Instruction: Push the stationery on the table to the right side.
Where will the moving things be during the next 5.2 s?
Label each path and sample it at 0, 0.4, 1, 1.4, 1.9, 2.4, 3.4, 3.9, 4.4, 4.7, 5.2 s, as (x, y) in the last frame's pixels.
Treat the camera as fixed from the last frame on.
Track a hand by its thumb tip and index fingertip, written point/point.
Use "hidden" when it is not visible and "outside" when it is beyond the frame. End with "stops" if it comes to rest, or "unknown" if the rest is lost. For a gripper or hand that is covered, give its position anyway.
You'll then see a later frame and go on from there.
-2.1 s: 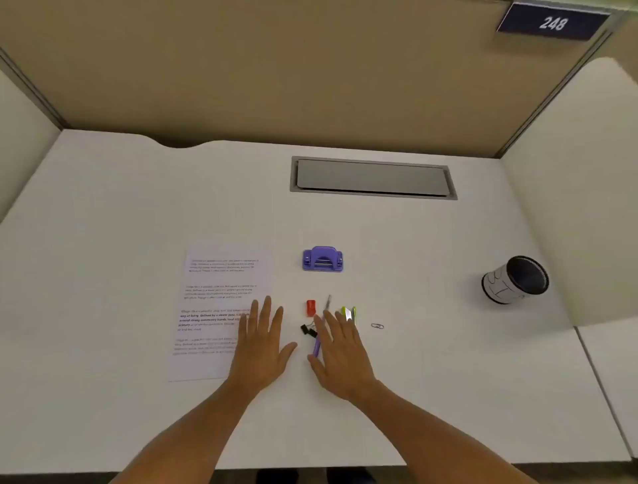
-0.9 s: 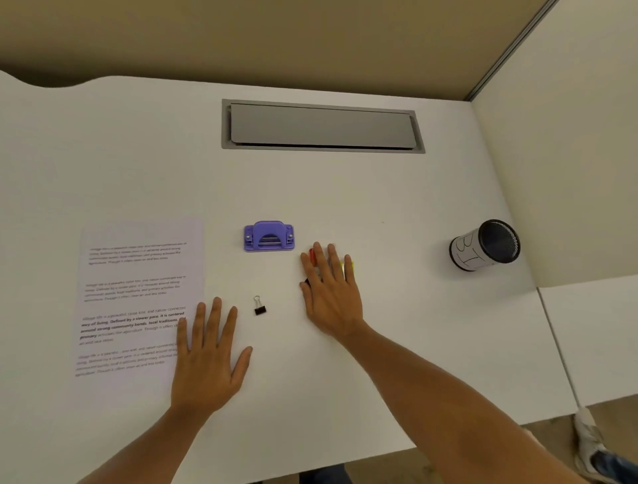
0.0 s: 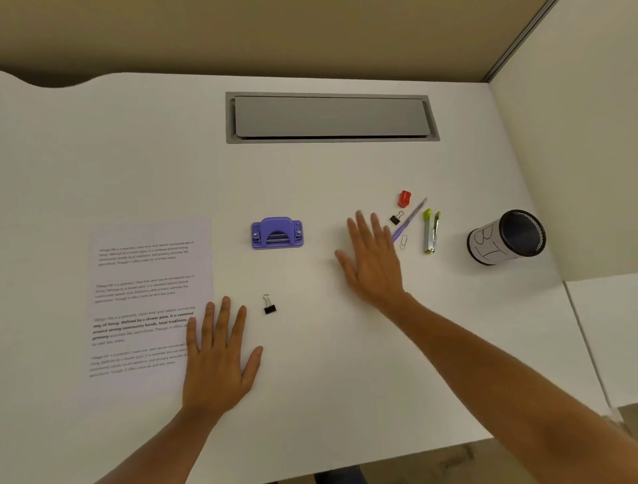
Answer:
red pencil sharpener: (404, 199) (404, 199) (404, 199) (404, 199) (412, 196) (420, 193) (401, 174) stops
purple pen: (409, 220) (409, 220) (421, 205) (433, 186) (440, 182) (431, 193) (411, 177) (406, 183) stops
green and silver stapler: (431, 232) (431, 232) (431, 232) (438, 226) (445, 222) (434, 206) (421, 187) (418, 192) (424, 192) stops
black binder clip: (396, 219) (396, 219) (397, 216) (402, 213) (408, 208) (413, 204) (392, 182) stops
black binder clip: (269, 306) hidden hidden hidden hidden (409, 216) (411, 201) stops
right hand: (337, 255)/(347, 226) (268, 352)/(269, 301) (369, 261)/(389, 226) (376, 239)/(406, 208) (383, 204)/(422, 185) (400, 214)/(444, 203) (411, 201)/(432, 183) (423, 183)/(415, 169) (416, 218)/(449, 200) (336, 305)/(369, 291) (328, 313)/(364, 289)

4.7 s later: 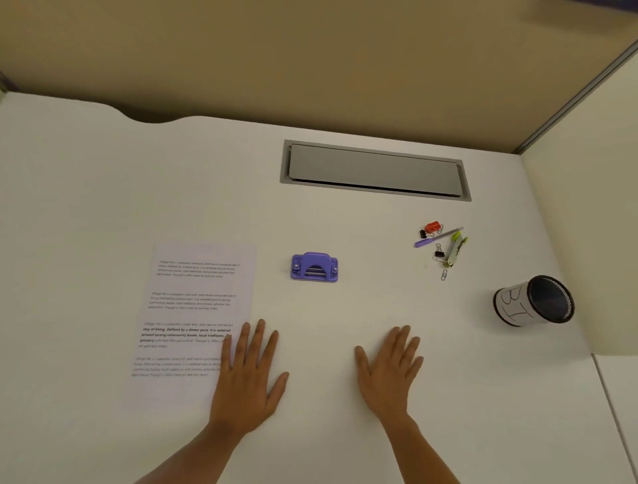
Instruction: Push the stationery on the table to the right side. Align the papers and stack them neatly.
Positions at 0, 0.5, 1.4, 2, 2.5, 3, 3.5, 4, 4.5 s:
stack of printed papers: (191, 327) (191, 327) (191, 327) (187, 323) (194, 320) (189, 321) (186, 323) (188, 333) (198, 346)
left hand: (282, 373)/(270, 333) (283, 376)/(271, 341) (171, 421)/(157, 436) (174, 373)/(163, 402) unknown
right hand: (362, 343)/(393, 335) (353, 350)/(389, 332) (252, 292)/(253, 271) (206, 279)/(227, 239) (207, 279)/(226, 236) (206, 280)/(225, 234) (209, 271)/(226, 242) (216, 271)/(236, 264) (241, 294)/(247, 290)

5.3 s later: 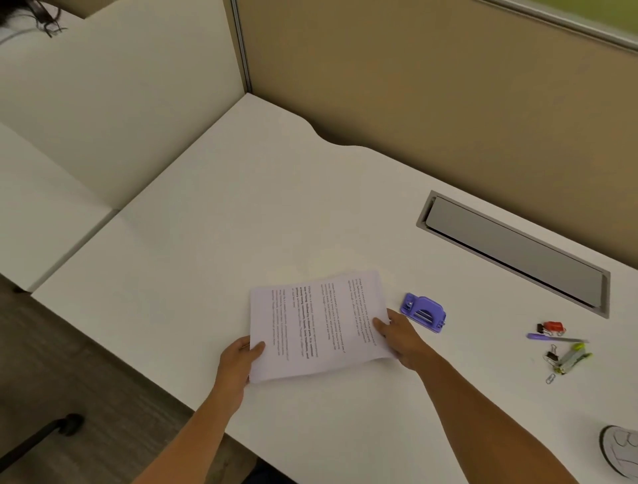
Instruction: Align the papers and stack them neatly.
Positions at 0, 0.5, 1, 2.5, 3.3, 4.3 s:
stack of printed papers: (318, 326) (310, 322) (316, 342) (329, 349) (332, 358) (336, 358)
left hand: (262, 345)/(261, 338) (306, 337)/(290, 323) (303, 351)/(293, 337) (261, 336)/(264, 329) (260, 334)/(264, 328) (274, 340)/(279, 338)
right hand: (375, 320)/(369, 315) (364, 342)/(364, 330) (394, 324)/(379, 334) (342, 311)/(337, 305) (342, 314)/(329, 290) (398, 355)/(390, 350)

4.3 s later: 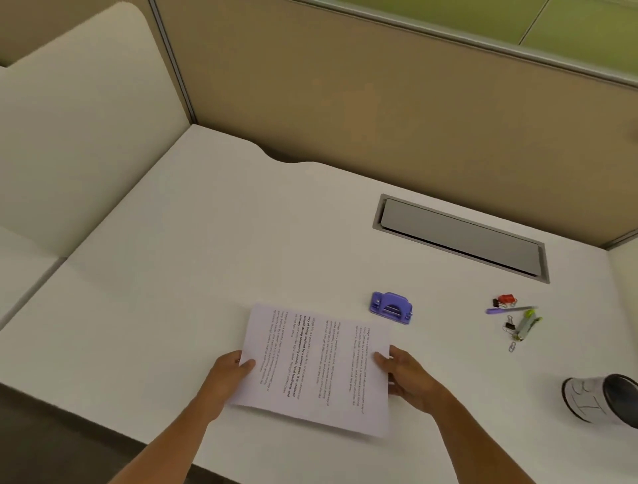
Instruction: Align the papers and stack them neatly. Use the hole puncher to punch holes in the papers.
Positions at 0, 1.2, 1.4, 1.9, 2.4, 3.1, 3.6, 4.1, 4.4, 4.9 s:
stack of printed papers: (315, 367) (347, 371) (364, 370) (376, 363) (379, 359) (383, 350) (380, 349) stops
left hand: (250, 362)/(256, 359) (297, 336)/(301, 344) (314, 331)/(318, 340) (330, 322)/(328, 334) (333, 318)/(331, 330) (336, 311)/(335, 321) (336, 309)/(334, 319) (333, 309)/(331, 319) (340, 302)/(320, 295) (387, 299)/(392, 278)
right hand: (373, 352)/(366, 349) (413, 368)/(403, 372) (429, 369)/(420, 375) (441, 366)/(430, 370) (443, 362)/(433, 370) (445, 355)/(436, 359) (442, 353)/(434, 359) (440, 350)/(435, 357) (446, 350)/(445, 353) (439, 369)/(456, 359)

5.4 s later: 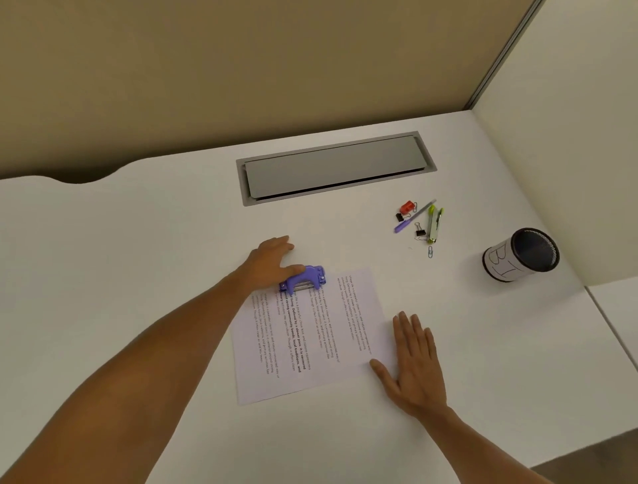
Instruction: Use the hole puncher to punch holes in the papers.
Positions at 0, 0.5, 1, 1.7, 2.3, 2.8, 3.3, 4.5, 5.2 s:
stack of printed papers: (309, 333) (309, 333) (309, 333) (309, 333) (309, 333) (309, 333) (309, 333) (321, 335) (328, 356)
left hand: (301, 268)/(291, 245) (292, 295)/(315, 268) (285, 302)/(307, 269) (294, 291)/(304, 272) (293, 300)/(308, 269) (260, 330)/(219, 304) (266, 336)/(233, 309) (266, 316)/(256, 304) (273, 335)/(264, 316)
right hand: (376, 358)/(398, 318) (373, 361)/(386, 321) (372, 361)/(387, 322) (372, 361)/(387, 322) (372, 361)/(386, 321) (374, 358)/(393, 319) (364, 298)/(372, 266) (354, 289)/(359, 272) (369, 307)/(372, 298)

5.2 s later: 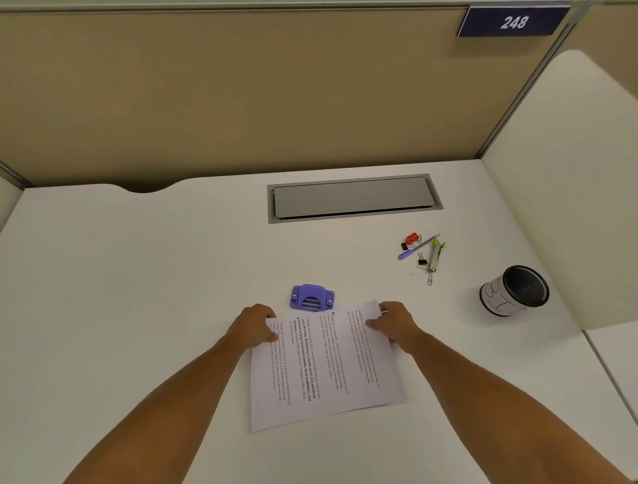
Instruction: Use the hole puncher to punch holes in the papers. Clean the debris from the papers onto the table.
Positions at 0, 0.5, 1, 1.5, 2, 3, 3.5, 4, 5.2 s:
stack of printed papers: (326, 364) (319, 371) (338, 361) (336, 328) (356, 345) (362, 335) (364, 331) (353, 315) (363, 342)
left hand: (278, 336)/(273, 319) (269, 355)/(263, 342) (320, 327)/(323, 315) (298, 316)/(302, 302) (320, 352)/(313, 331) (332, 355)/(322, 336) (325, 347)/(324, 332) (308, 331)/(304, 315) (319, 353)/(316, 339)
right hand: (367, 322)/(371, 316) (361, 322)/(361, 317) (353, 288)/(352, 283) (400, 297)/(396, 275) (391, 355)/(382, 335) (391, 346)/(381, 334) (394, 342)/(384, 330) (386, 328)/(376, 319) (397, 352)/(386, 342)

